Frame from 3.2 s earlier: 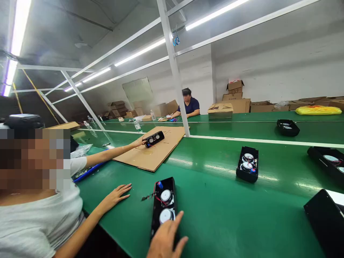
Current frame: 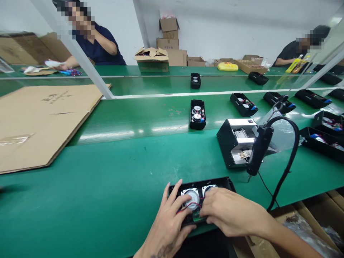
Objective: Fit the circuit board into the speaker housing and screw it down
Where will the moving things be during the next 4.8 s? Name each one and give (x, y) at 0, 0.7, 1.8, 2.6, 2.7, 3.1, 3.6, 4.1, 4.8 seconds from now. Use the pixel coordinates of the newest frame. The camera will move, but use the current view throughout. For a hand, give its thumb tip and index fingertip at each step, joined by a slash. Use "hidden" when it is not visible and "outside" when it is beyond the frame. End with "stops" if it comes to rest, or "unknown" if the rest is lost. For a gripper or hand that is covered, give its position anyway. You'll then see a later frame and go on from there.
black speaker housing: (202, 201) (198, 203) (206, 200) (201, 186) (201, 186) (201, 184) (201, 184) (202, 185) (203, 188)
left hand: (189, 218)/(194, 210) (187, 218)/(194, 202) (195, 227)/(192, 214) (193, 205)/(180, 192) (193, 204)/(180, 192) (195, 201)/(181, 193) (193, 200)/(181, 189) (195, 200)/(177, 185) (194, 205)/(179, 193)
right hand: (209, 221)/(206, 223) (210, 201)/(199, 206) (208, 231)/(195, 226) (194, 198)/(194, 187) (195, 198)/(195, 188) (197, 195)/(195, 191) (193, 198)/(197, 187) (196, 178)/(192, 181) (198, 183)/(191, 189)

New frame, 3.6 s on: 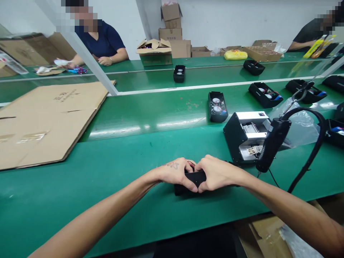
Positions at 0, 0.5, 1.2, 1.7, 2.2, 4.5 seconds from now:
black speaker housing: (207, 180) (208, 181) (209, 184) (209, 183) (212, 195) (211, 192)
black electric screwdriver: (273, 145) (273, 145) (273, 145) (273, 145) (273, 145) outside
left hand: (199, 196)/(187, 185) (201, 196)/(183, 181) (200, 201)/(185, 189) (203, 201)/(190, 195) (200, 219)/(195, 210) (207, 212)/(201, 208)
right hand: (199, 194)/(203, 183) (202, 174)/(197, 177) (204, 179)/(197, 185) (200, 193)/(197, 186) (268, 158)/(280, 144) (265, 213)/(269, 199)

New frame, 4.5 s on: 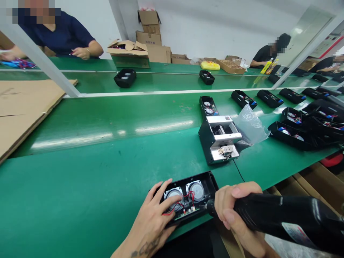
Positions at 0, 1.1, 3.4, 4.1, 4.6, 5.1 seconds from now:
black electric screwdriver: (279, 217) (299, 132) (282, 215) (270, 220) (217, 213) (278, 195)
right hand: (223, 210)/(227, 196) (283, 116)/(292, 119) (235, 206)/(239, 194) (224, 210)/(232, 206) (217, 204)/(224, 218) (254, 181)/(268, 177)

